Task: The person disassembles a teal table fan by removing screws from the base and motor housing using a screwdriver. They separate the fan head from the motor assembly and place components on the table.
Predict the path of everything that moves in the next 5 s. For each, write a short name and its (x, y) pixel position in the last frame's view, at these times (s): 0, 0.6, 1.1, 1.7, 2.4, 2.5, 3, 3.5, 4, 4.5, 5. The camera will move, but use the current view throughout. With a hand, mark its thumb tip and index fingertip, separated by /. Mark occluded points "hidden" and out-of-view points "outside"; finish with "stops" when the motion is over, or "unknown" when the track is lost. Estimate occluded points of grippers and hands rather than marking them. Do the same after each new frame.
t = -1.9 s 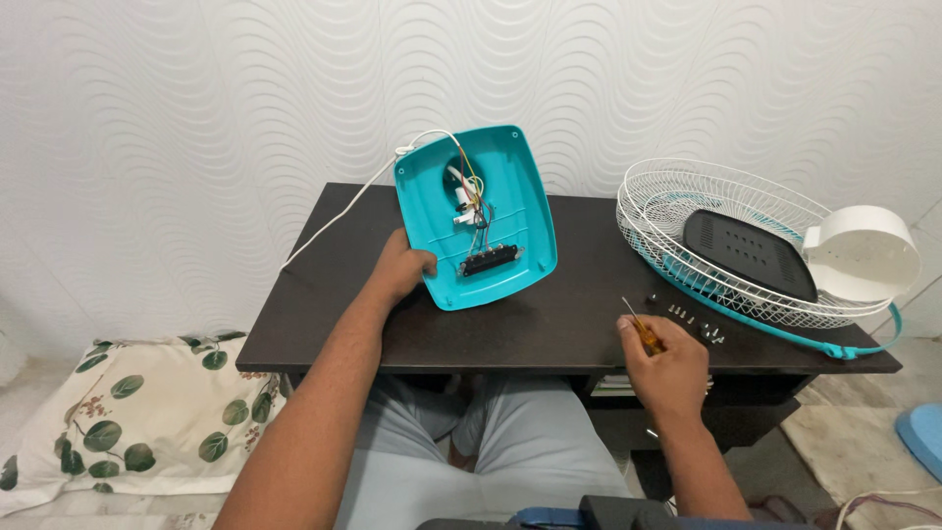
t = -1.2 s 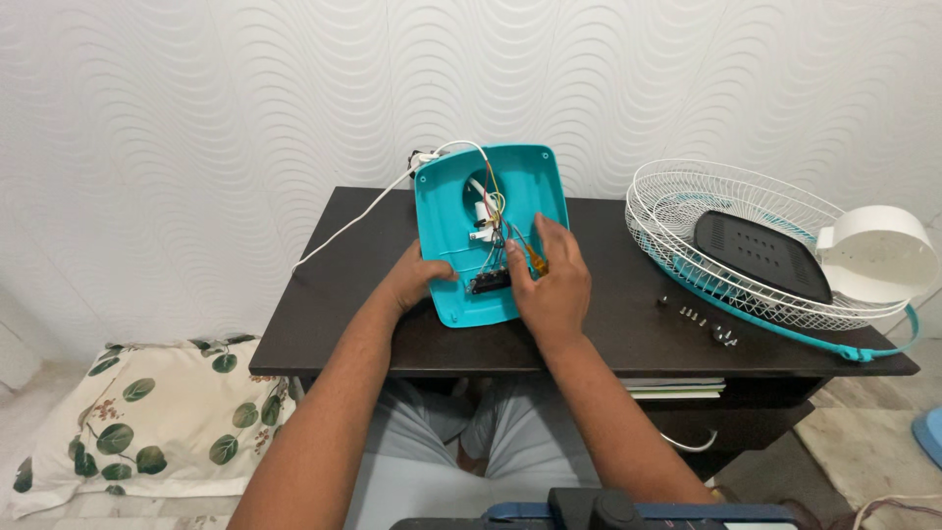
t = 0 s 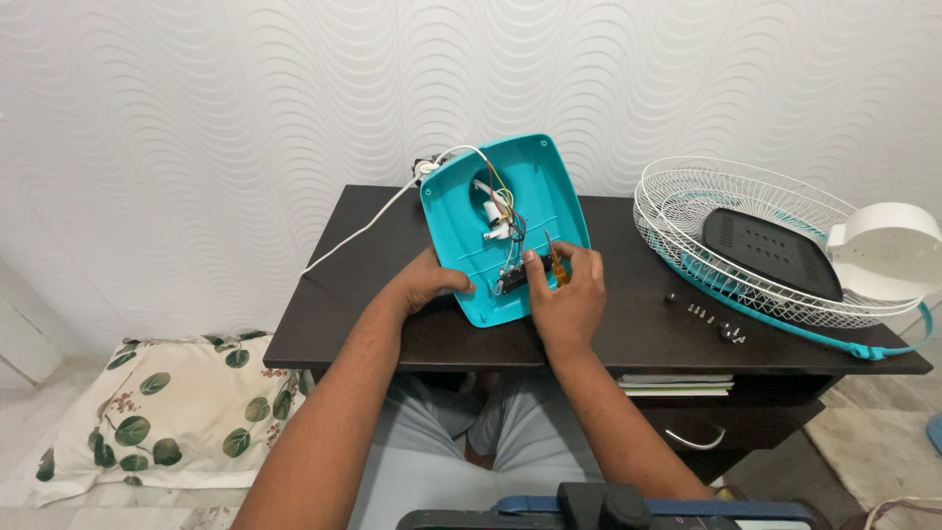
black switch block with white buttons: (520, 275) (524, 276) (544, 246) (539, 250) (529, 260) (530, 258) (549, 260) (544, 264) (529, 265) stops
left hand: (467, 285)/(478, 251) (467, 284)/(474, 249) (481, 289)/(489, 255) (486, 290)/(487, 252) (490, 290)/(488, 255) (490, 290)/(488, 255) (491, 290)/(488, 253) (491, 294)/(492, 258) stops
right hand: (530, 254)/(557, 248) (539, 250)/(553, 255) (536, 257)/(563, 245) (535, 254)/(574, 234) (524, 261)/(549, 244) (526, 260)/(551, 241) (547, 262)/(558, 240) (547, 255)/(552, 238) (508, 272)/(535, 247) (508, 275)/(552, 234) (512, 271)/(559, 237)

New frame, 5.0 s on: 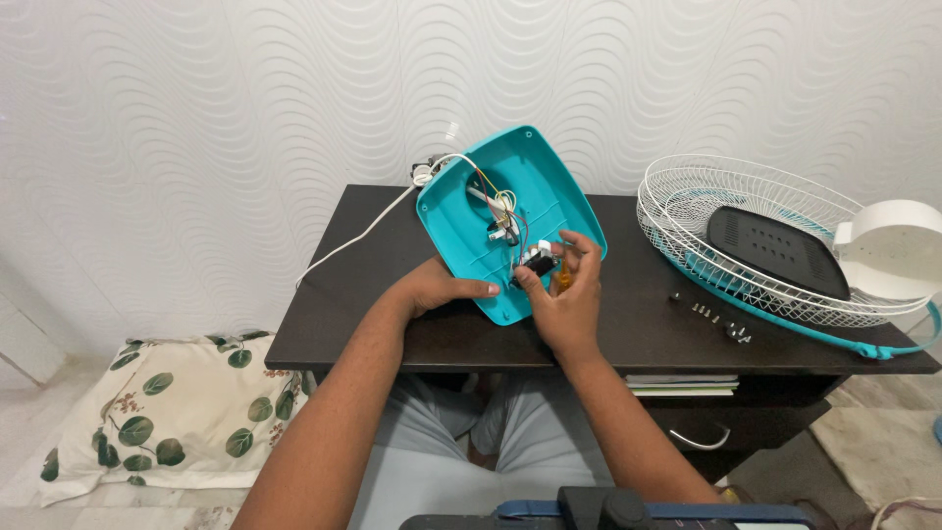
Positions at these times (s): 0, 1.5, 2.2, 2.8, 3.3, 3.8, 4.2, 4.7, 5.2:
yellow-handled screwdriver: (564, 274) (529, 280) (581, 271) (526, 81) (577, 202) (523, 257) (537, 267) (534, 279) (534, 284)
black switch block with white buttons: (536, 262) (523, 266) (565, 245) (486, 67) (506, 110) (522, 118) (485, 133) (398, 252) (398, 252)
white knotted power cord: (418, 181) (416, 183) (412, 185) (405, 195) (406, 196) (413, 190) (408, 212) (362, 260) (358, 266)
left hand: (493, 293)/(494, 258) (492, 296)/(495, 259) (493, 295)/(490, 257) (494, 295)/(493, 257) (495, 292)/(492, 256) (471, 231)/(477, 223) (491, 252)/(490, 242) (479, 261)/(459, 241) (488, 258)/(466, 239)
right hand: (515, 269)/(563, 234) (500, 283)/(535, 243) (541, 253)/(590, 227) (502, 88)/(520, 72) (560, 194)/(556, 185) (529, 261)/(527, 251) (526, 264)/(530, 245) (525, 269)/(529, 256) (521, 272)/(524, 269)

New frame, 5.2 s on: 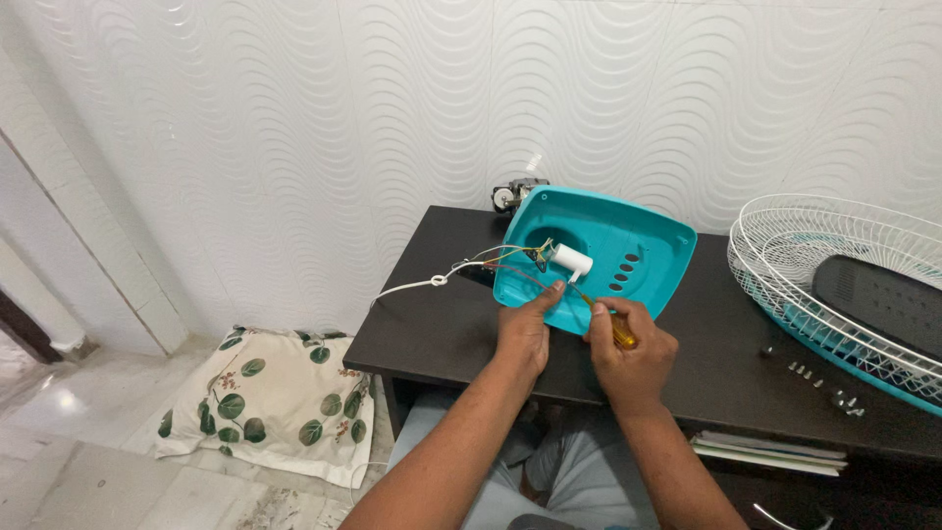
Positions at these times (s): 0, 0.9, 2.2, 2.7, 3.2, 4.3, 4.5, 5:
yellow-handled screwdriver: (609, 319) (613, 318) (589, 303) (590, 310) (590, 319) (592, 321) (591, 317) (623, 303)
right hand: (596, 306)/(600, 303) (604, 301)/(606, 302) (585, 311)/(598, 310) (578, 310)/(596, 311) (576, 316)/(586, 306) (577, 323)/(585, 311) (574, 316)/(599, 300) (597, 311)/(596, 291)

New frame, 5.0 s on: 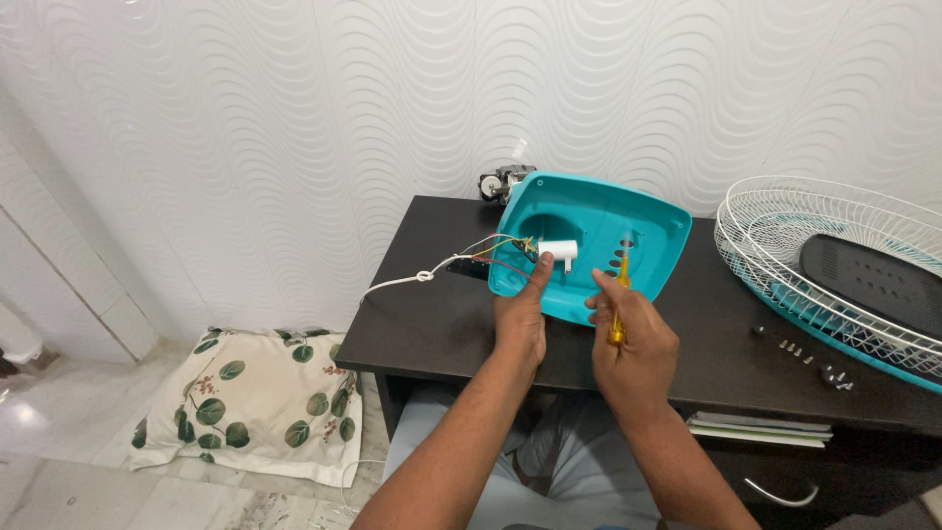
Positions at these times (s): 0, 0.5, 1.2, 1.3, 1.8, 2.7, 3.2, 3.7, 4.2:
yellow-handled screwdriver: (621, 289) (605, 253) (602, 255) (609, 254) (618, 260) (676, 302) (839, 363) (920, 388) (904, 381)
small silver screw: hidden hidden hidden hidden (580, 277) hidden hidden (855, 392) (839, 385)
right hand: (595, 298)/(595, 278) (563, 277)/(577, 275) (568, 276)/(576, 279) (569, 276)/(578, 279) (580, 278)/(587, 282) (642, 322)/(645, 311) (786, 375)/(792, 365) (856, 397)/(868, 391) (843, 391)/(854, 386)

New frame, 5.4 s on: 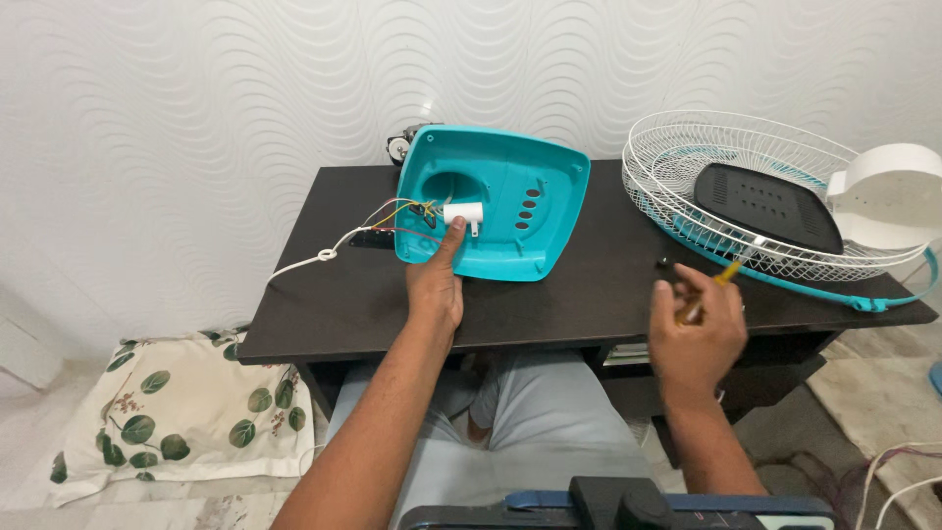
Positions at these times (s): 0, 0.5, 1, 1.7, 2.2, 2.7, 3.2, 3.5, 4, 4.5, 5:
teal fan base with stand and motor: (492, 202) (490, 200) (490, 204) (485, 218) stops
yellow-handled screwdriver: (718, 280) (517, 212) (481, 232) (513, 224) (508, 235) (473, 264) (594, 229) (579, 231) (602, 230) (592, 228) (587, 224)
black switch block with white buttons: (372, 240) (372, 240) (372, 240) (372, 240) (372, 240) (376, 263) (379, 279) (369, 274) stops
white cylindrical capacitor: (464, 213) (447, 211) (424, 210) (442, 225) (429, 248) (339, 309) stops
white knotted power cord: (325, 255) (325, 255) (325, 255) (325, 255) (325, 255) (325, 255) (325, 255) (325, 255) (325, 255) (301, 307) (399, 339)
left hand: (463, 224)/(438, 208) (461, 226)/(437, 205) (460, 230)/(445, 215) (441, 265)/(455, 276) (395, 249)/(362, 233) (435, 282)/(391, 260) (389, 281)/(387, 275) (361, 284)/(372, 261) (359, 275)/(359, 258) (323, 310)/(298, 302) (417, 351)/(387, 345)
right hand: (665, 286)/(678, 270) (474, 243)/(499, 188) (473, 270)/(459, 222) (480, 249)/(495, 221) (470, 264)/(486, 234) (446, 298)/(450, 267) (564, 217)/(582, 198) (549, 233)/(566, 212) (564, 230)/(584, 205) (549, 236)/(568, 202) (542, 234)/(569, 198)

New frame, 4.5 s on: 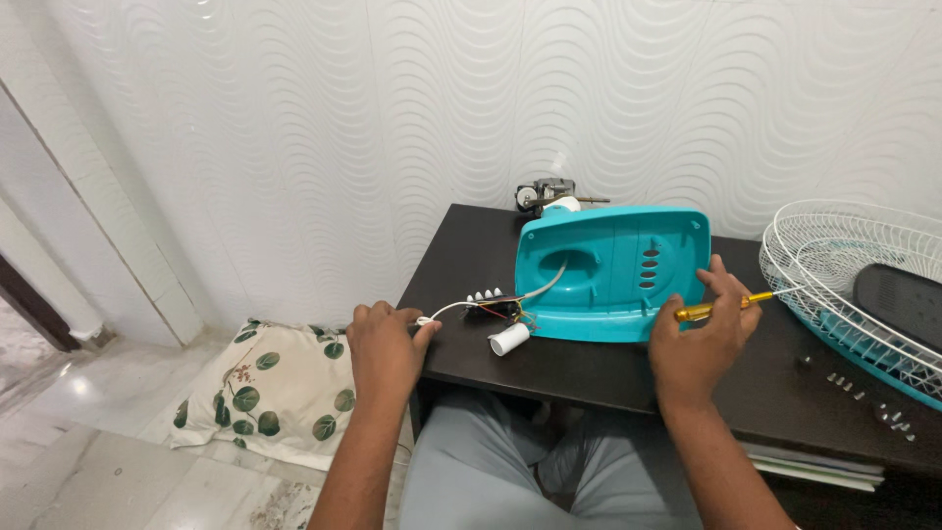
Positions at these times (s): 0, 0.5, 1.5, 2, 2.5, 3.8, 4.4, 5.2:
teal fan base with stand and motor: (612, 272) (615, 272) (612, 275) (538, 283) (497, 288) (499, 280) (483, 278) (429, 241)
yellow-handled screwdriver: (726, 305) (718, 299) (730, 308) (681, 298) (606, 345) (692, 311) (699, 272) (757, 262)
black switch block with white buttons: (490, 305) (490, 305) (506, 302) (464, 289) (429, 279) (429, 280) (429, 280) hidden
white cylindrical capacitor: (509, 339) (509, 339) (526, 347) (484, 342) (442, 326) (430, 325) (430, 325) hidden
white knotted power cord: (424, 321) (512, 374) (475, 377) (472, 394) (412, 380) (396, 380) (396, 380) hidden
left hand: (438, 328)/(418, 316) (524, 388)/(494, 375) (527, 302)/(526, 280) (457, 288)/(460, 263) (436, 272)/(439, 249) (574, 355)/(504, 273) (505, 374)/(489, 333) (424, 251)/(398, 246)
right hand: (674, 303)/(702, 273) (665, 300)/(702, 269) (679, 296)/(709, 285) (621, 316)/(648, 289) (567, 371)/(574, 340) (627, 310)/(677, 287) (659, 288)/(690, 262) (714, 251)/(739, 233)

